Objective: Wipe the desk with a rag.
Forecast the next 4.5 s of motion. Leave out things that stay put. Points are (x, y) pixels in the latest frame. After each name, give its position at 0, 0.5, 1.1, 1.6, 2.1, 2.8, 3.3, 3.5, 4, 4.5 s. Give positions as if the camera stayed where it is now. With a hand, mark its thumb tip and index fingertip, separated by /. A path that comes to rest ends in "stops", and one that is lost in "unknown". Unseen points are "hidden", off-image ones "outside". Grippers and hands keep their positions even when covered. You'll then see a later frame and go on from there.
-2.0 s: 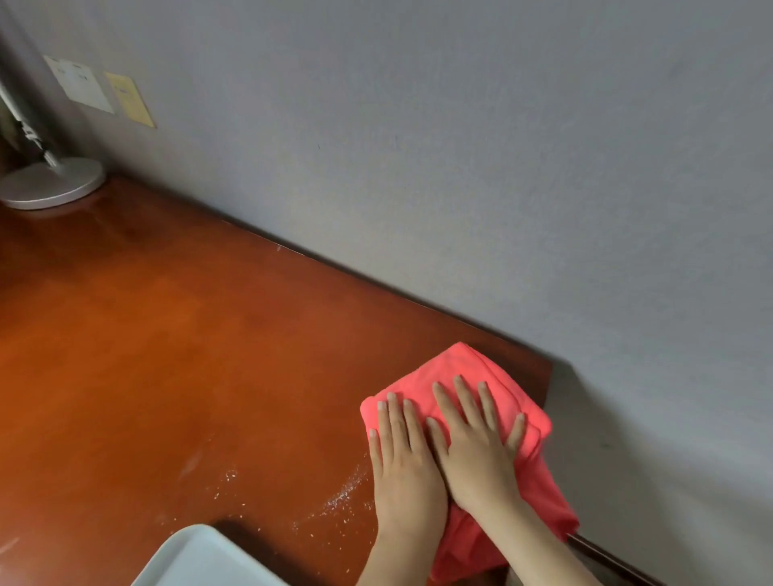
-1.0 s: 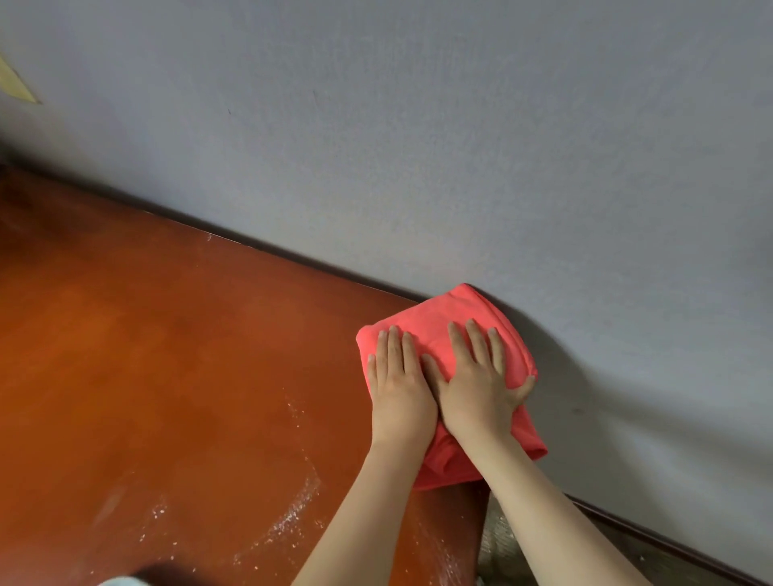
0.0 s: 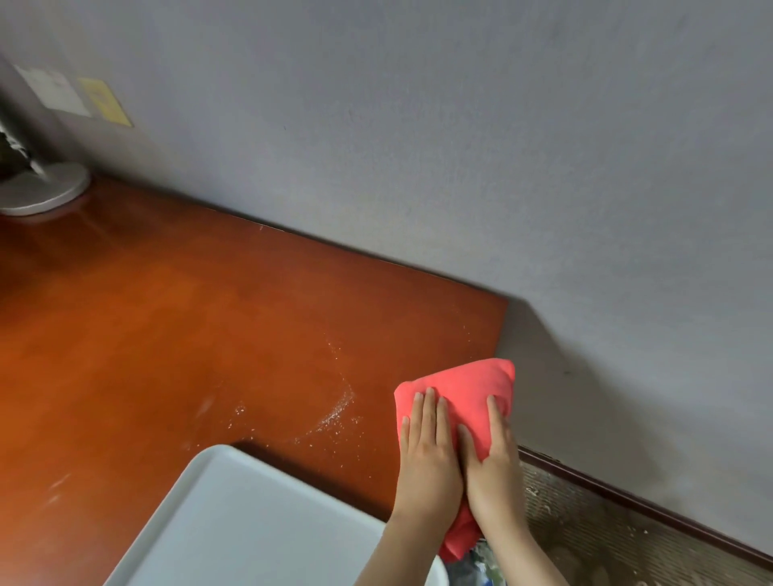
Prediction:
coral-red rag: (459, 435) (450, 440) (416, 417) (353, 408) (349, 394) (437, 376) (480, 415) (481, 432) (449, 441) (456, 453)
white rectangular tray: (260, 534) (260, 534) (260, 534) (260, 534) (260, 534) (260, 534) (260, 534) (260, 534) (260, 534) outside
left hand: (446, 423)/(432, 382) (427, 434)/(412, 392) (362, 411)/(342, 374) (253, 406)/(239, 378) (287, 384)/(258, 365) (388, 351)/(373, 329) (462, 385)/(447, 357) (461, 399)/(445, 370) (136, 564)/(115, 538) outside
right hand: (458, 425)/(486, 392) (464, 431)/(468, 392) (380, 402)/(373, 365) (271, 382)/(257, 349) (286, 366)/(282, 341) (399, 338)/(400, 315) (474, 377)/(495, 346) (475, 387)/(492, 351) (444, 383)/(461, 341) (448, 398)/(469, 357)

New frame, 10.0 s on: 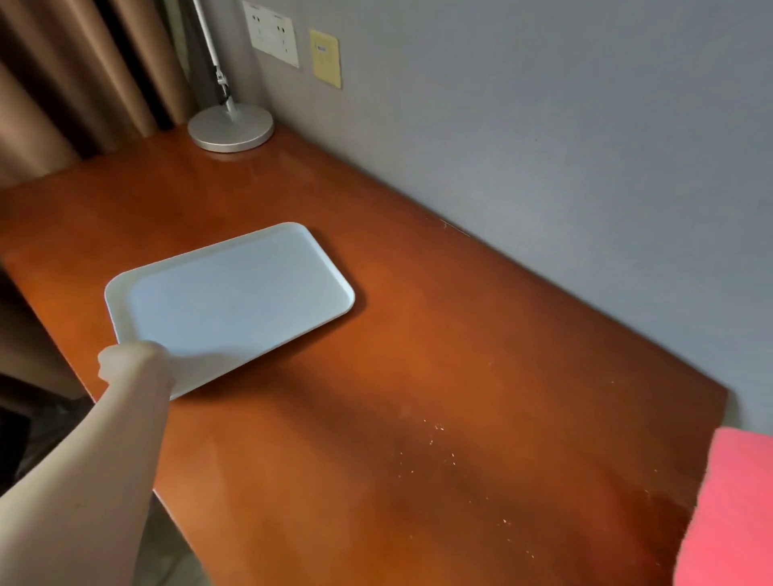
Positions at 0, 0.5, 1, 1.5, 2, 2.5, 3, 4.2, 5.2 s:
coral-red rag: hidden hidden hidden (412, 517) (474, 530) (578, 566) (308, 520) (280, 466) outside

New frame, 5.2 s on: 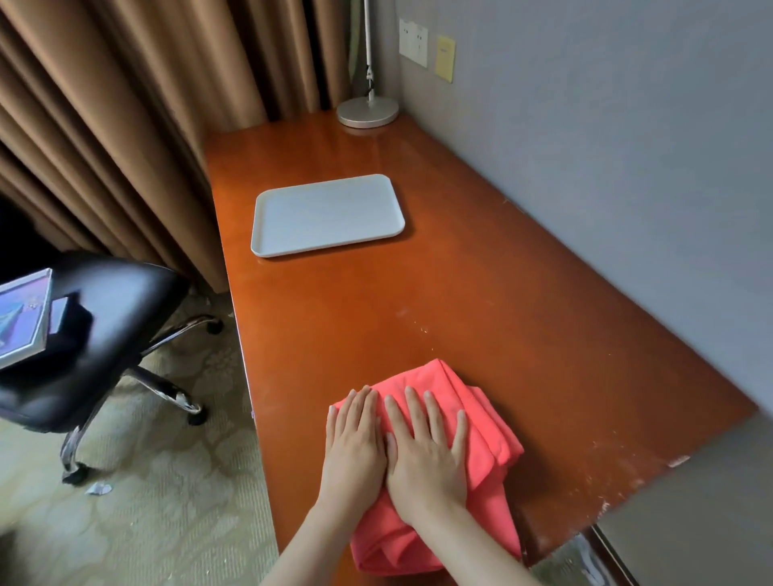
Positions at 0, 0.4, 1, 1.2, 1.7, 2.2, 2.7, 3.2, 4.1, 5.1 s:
coral-red rag: (429, 465) (384, 351) (326, 299) (300, 294) (303, 336) (300, 336) (281, 289) (354, 281) (493, 376) (555, 361)
left hand: (374, 416)/(367, 376) (358, 309)/(362, 282) (296, 265)/(300, 249) (265, 257)/(274, 251) (270, 336)/(263, 314) (246, 318)/(236, 305) (242, 259)/(245, 251) (320, 248)/(323, 234) (452, 323)/(455, 303) (512, 298)/(514, 290)
right hand: (385, 437)/(383, 420) (360, 316)/(373, 285) (299, 268)/(311, 247) (271, 266)/(283, 246) (270, 310)/(276, 298) (254, 307)/(250, 284) (253, 255)/(256, 237) (331, 253)/(335, 233) (469, 341)/(477, 314) (527, 322)/(538, 299)

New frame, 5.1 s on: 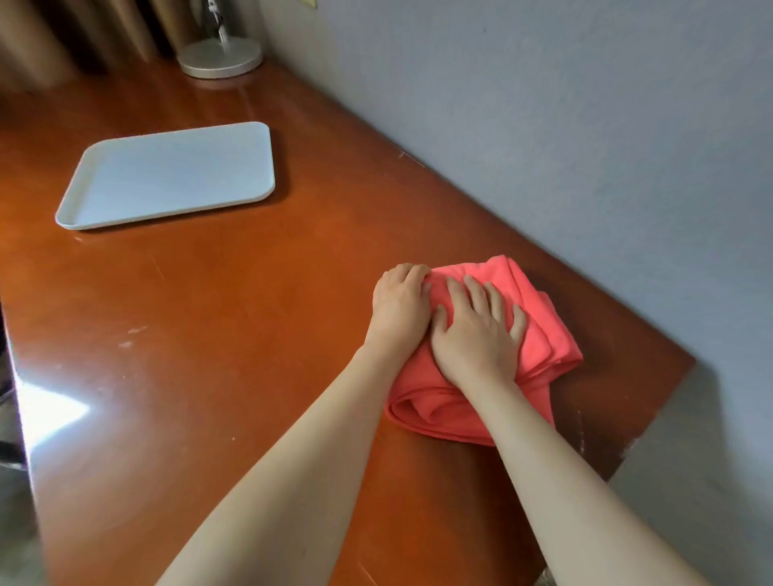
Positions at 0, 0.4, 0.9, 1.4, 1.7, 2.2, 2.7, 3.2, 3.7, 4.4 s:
coral-red rag: (481, 348) (511, 373) (537, 484) outside outside outside outside outside outside outside
left hand: (420, 278)/(422, 266) (462, 323)/(454, 303) (495, 437)/(483, 400) outside/(533, 551) outside outside outside outside outside outside
right hand: (441, 305)/(451, 273) (477, 336)/(505, 299) (509, 460)/(541, 404) outside/(617, 538) outside outside outside outside outside outside

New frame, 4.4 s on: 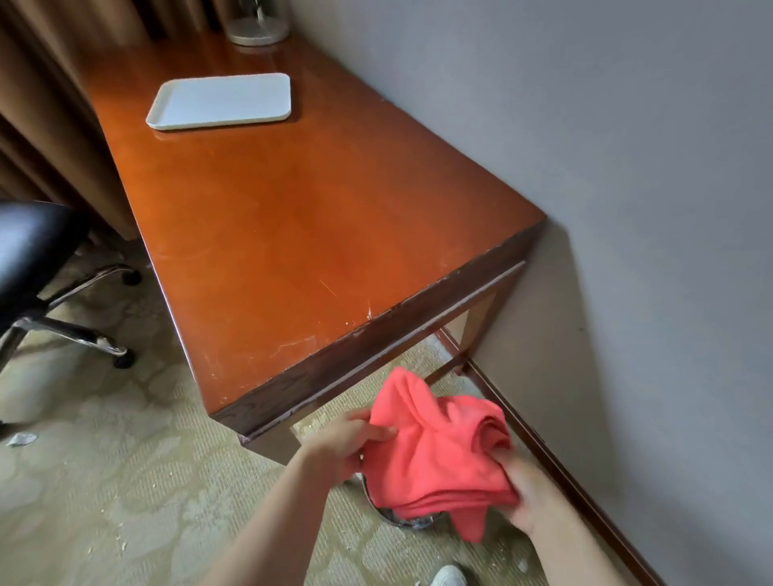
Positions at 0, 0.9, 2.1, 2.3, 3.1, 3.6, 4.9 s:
coral-red rag: (437, 449) (391, 277) (213, 207) (214, 226) (290, 313) (272, 244) (266, 314)
left hand: (393, 444)/(398, 428) (340, 256)/(340, 235) (181, 170)/(182, 162) (182, 191)/(182, 184) (249, 263)/(243, 247) (239, 187)/(244, 179) (199, 272)/(188, 261)
right hand: (461, 452)/(454, 440) (425, 251)/(423, 237) (189, 172)/(189, 163) (193, 194)/(191, 184) (259, 267)/(254, 250) (242, 190)/(249, 180) (214, 272)/(210, 262)

